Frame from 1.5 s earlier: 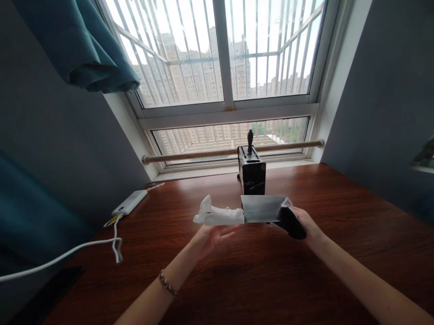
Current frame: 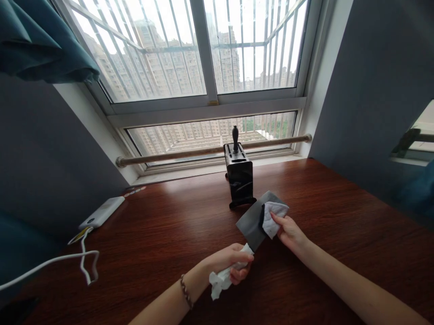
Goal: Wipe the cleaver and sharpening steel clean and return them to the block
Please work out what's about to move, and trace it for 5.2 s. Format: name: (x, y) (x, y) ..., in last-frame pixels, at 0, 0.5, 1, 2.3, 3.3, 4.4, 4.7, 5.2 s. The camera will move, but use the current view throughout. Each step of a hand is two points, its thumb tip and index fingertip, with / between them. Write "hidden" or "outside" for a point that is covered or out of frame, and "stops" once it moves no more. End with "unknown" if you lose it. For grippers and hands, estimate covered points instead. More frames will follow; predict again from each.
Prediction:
cleaver with white-wrapped handle: (251, 231) (248, 228) (248, 227) (251, 239) (250, 242) (250, 239) (253, 240) (254, 239)
white and black cloth: (273, 218) (290, 202) (269, 220) (290, 213) (252, 241) (294, 198) (247, 245) (245, 238)
left hand: (252, 260)/(247, 264) (250, 256)/(243, 261) (252, 253)/(245, 262) (242, 267)/(233, 270) (243, 270)/(240, 270) (243, 264)/(238, 268) (241, 271)/(236, 271) (244, 271)/(235, 272)
right hand: (269, 212)/(270, 210) (288, 200)/(289, 197) (267, 224)/(264, 219) (288, 219)/(283, 212) (257, 263)/(244, 246) (294, 211)/(290, 203) (257, 267)/(240, 253) (252, 250)/(240, 237)

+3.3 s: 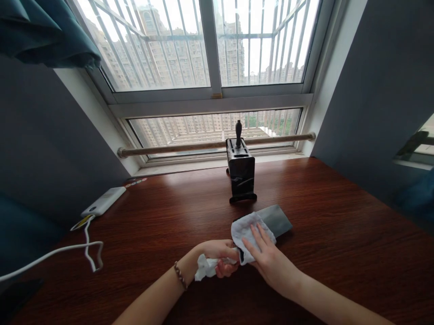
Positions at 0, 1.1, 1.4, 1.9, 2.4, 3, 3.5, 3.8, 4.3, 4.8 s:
cleaver with white-wrapped handle: (250, 237) (250, 234) (253, 235) (253, 234) (250, 236) (251, 224) (253, 234) (252, 234) (254, 233) (252, 239)
white and black cloth: (251, 236) (295, 195) (246, 240) (244, 232) (279, 211) (301, 207) (323, 198) (254, 233) (248, 229) (259, 218)
left hand: (242, 263)/(239, 263) (242, 257)/(236, 261) (239, 264)/(235, 264) (242, 264)/(234, 265) (243, 264)/(235, 265) (232, 241)/(231, 239) (227, 238)/(229, 236) stops
right hand: (255, 257)/(243, 240) (295, 209)/(291, 201) (255, 261)/(239, 247) (251, 245)/(239, 232) (284, 215)/(278, 210) (305, 203)/(302, 204) (332, 197)/(326, 202) (260, 244)/(249, 233) (255, 240)/(242, 228) (265, 227)/(254, 215)

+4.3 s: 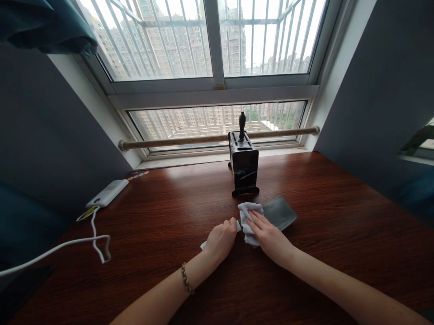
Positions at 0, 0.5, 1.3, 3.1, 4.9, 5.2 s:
cleaver with white-wrapped handle: (256, 225) (254, 230) (255, 227) (246, 207) (255, 224) (257, 227)
white and black cloth: (250, 221) (261, 210) (290, 211) (278, 218) (269, 229) (291, 207)
left hand: (228, 228)/(232, 229) (228, 228)/(232, 228) (226, 230)/(231, 228) (254, 244)/(244, 245) (252, 262)/(242, 257) (252, 266)/(242, 258)
right hand: (257, 231)/(245, 219) (267, 219)/(256, 207) (289, 207)/(285, 209) (280, 213)/(275, 211) (267, 217)/(268, 215) (289, 198)/(292, 197)

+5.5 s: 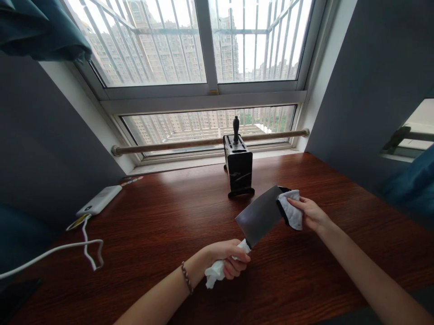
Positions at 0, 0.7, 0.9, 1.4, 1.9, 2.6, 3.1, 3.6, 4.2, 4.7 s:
white and black cloth: (290, 208) (287, 193) (294, 191) (292, 210) (294, 211) (271, 238) (273, 230) (300, 190) (247, 217) (286, 196)
right hand: (286, 200)/(286, 197) (285, 186)/(285, 183) (294, 184)/(292, 184) (291, 201)/(288, 197) (290, 206)/(290, 202) (272, 227)/(269, 226) (268, 219)/(269, 218) (298, 188)/(301, 187) (258, 222)/(246, 215) (282, 194)/(279, 192)

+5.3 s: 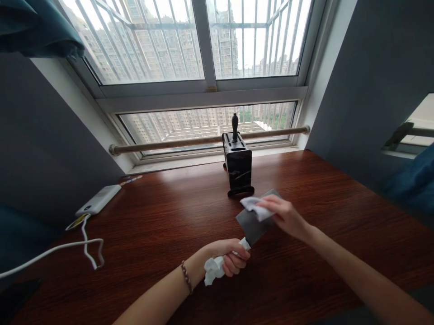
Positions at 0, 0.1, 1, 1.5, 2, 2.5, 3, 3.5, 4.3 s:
cleaver with white-wrapped handle: (252, 227) (253, 221) (256, 234) (255, 233) (257, 233) (257, 233) (255, 229) (247, 218) (249, 222)
white and black cloth: (256, 208) (241, 241) (241, 241) (233, 223) (249, 213) (258, 211) (291, 189) (259, 231) (277, 200)
left hand: (248, 260)/(237, 254) (248, 260)/(238, 255) (250, 265)/(236, 257) (249, 268)/(240, 260) (249, 269)/(239, 261) (248, 270)/(237, 260) (248, 265)/(240, 257) (253, 254)/(246, 252) (252, 257)/(244, 252)
right hand: (268, 211)/(257, 208) (255, 235)/(242, 236) (240, 233)/(241, 234) (230, 212)/(242, 220) (246, 210)/(249, 214) (258, 212)/(254, 212) (286, 186)/(285, 186) (263, 217)/(255, 220) (274, 192)/(278, 192)

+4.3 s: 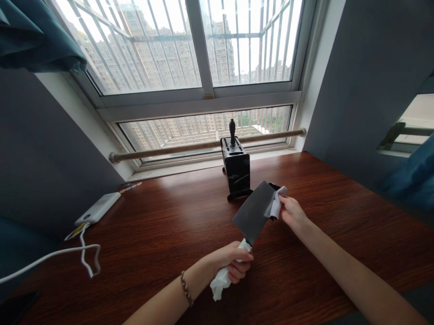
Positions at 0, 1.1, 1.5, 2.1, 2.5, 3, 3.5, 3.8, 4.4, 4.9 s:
cleaver with white-wrapped handle: (249, 226) (252, 204) (239, 214) (157, 158) (182, 108) (204, 119) (212, 117) (215, 110) (223, 123) (225, 129)
white and black cloth: (276, 202) (288, 206) (276, 220) (268, 229) (270, 225) (271, 225) (271, 224) (271, 223) (273, 220) (273, 219)
left hand: (252, 261)/(245, 256) (202, 223)/(240, 208) (225, 228)/(221, 213) (109, 153)/(99, 167) (170, 98)/(153, 102) (201, 110)/(190, 115) (210, 105)/(202, 107) (218, 94)/(210, 91) (235, 112)/(228, 115) (233, 122)/(230, 127)
right hand: (273, 194)/(277, 194) (285, 199)/(290, 200) (271, 212)/(273, 211) (264, 218)/(264, 216) (267, 215)/(268, 212) (269, 213)/(269, 211) (269, 213)/(269, 210) (269, 212)/(268, 210) (271, 210)/(270, 207) (271, 208)/(270, 207)

